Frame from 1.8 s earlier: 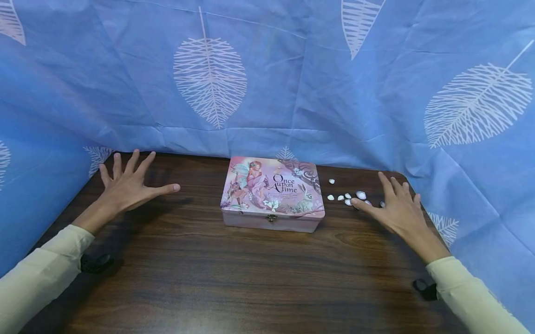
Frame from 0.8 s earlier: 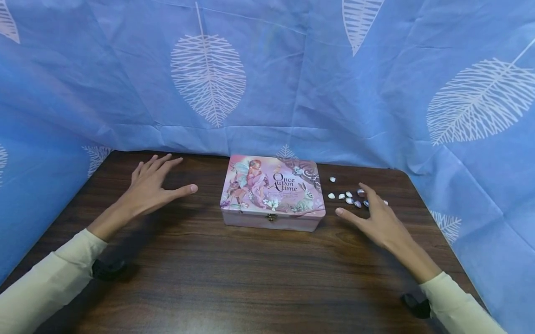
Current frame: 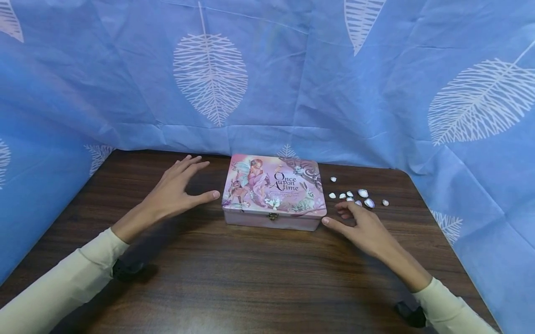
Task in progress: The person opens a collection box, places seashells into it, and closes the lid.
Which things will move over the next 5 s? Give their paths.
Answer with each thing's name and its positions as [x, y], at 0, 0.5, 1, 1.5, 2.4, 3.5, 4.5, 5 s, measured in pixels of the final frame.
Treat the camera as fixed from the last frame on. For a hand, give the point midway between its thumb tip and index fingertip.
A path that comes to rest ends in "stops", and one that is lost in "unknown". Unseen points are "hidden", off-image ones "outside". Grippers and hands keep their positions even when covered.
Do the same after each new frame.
left hand: [218, 177] [237, 184] [250, 196] [255, 203] [254, 203] [254, 199] [253, 188] [253, 183]
right hand: [335, 212] [329, 224] [321, 231] [308, 236] [285, 230] [287, 233] [340, 198] [338, 188]

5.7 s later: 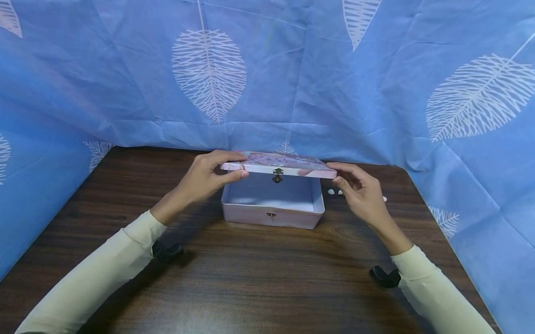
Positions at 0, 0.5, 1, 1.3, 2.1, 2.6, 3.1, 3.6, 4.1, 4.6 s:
pink hinged tin box: [275, 190] [275, 192] [276, 190] [277, 187] [278, 180] [278, 179] [277, 178] [276, 182] [275, 191] [275, 199]
left hand: [252, 167] [246, 158] [236, 144] [233, 137] [235, 121] [235, 128] [236, 128] [238, 130] [240, 140] [241, 152]
right hand: [337, 172] [340, 162] [345, 151] [346, 144] [338, 137] [335, 142] [333, 141] [331, 141] [326, 150] [322, 160]

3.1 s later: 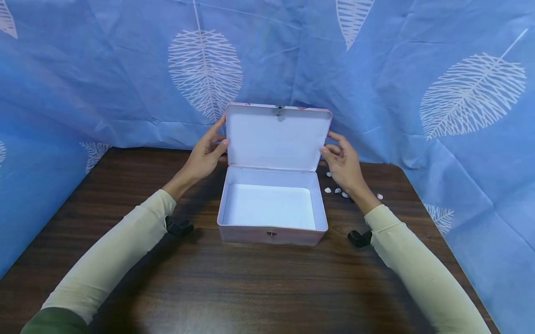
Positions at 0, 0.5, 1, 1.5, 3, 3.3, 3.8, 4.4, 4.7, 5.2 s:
pink hinged tin box: [274, 177] [273, 181] [272, 190] [272, 198] stops
left hand: [233, 127] [235, 129] [237, 140] [238, 152] [225, 162] [222, 166] [222, 173] [221, 186] [223, 190] [230, 199]
right hand: [329, 140] [327, 140] [323, 149] [319, 159] [344, 172] [353, 174] [365, 181] [379, 187] [384, 188] [387, 193]

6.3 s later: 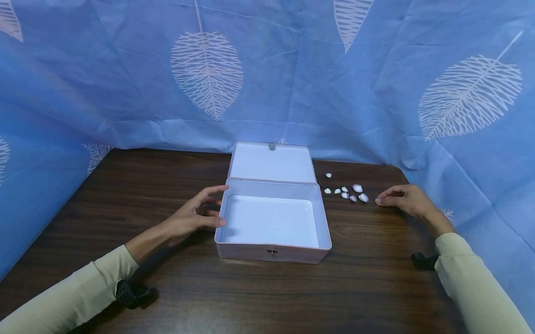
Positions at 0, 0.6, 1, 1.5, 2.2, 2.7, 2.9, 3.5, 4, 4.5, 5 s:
small white seashell: [378, 200] [378, 195] [372, 189] [361, 182] [343, 180] [326, 183] [320, 183] [308, 181] [294, 188] [266, 229] [266, 229]
right hand: [383, 200] [384, 194] [379, 188] [368, 179] [349, 177] [333, 180] [327, 180] [316, 179] [300, 187] [291, 193] [297, 189]

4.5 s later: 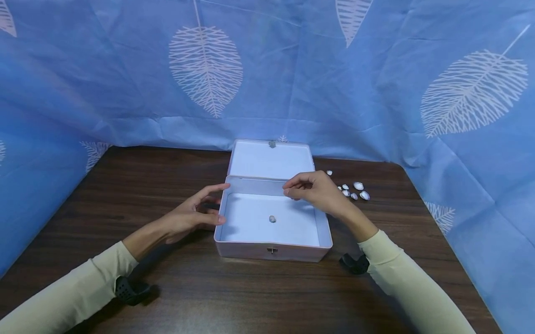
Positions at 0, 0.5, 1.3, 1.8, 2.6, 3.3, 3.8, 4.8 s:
right hand: [291, 191] [297, 187] [324, 180] [341, 177] [369, 180] [375, 192] [371, 197] [370, 195]

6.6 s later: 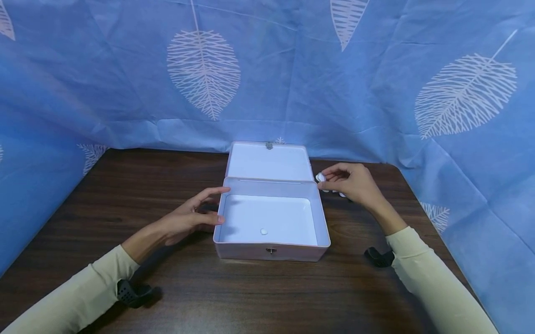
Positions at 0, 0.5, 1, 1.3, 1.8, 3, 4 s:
larger white and purple seashell: [321, 177] [311, 176] [292, 185] [283, 190] [277, 217] stops
right hand: [326, 180] [317, 179] [299, 188] [289, 194] [279, 200] [305, 193] [350, 185]

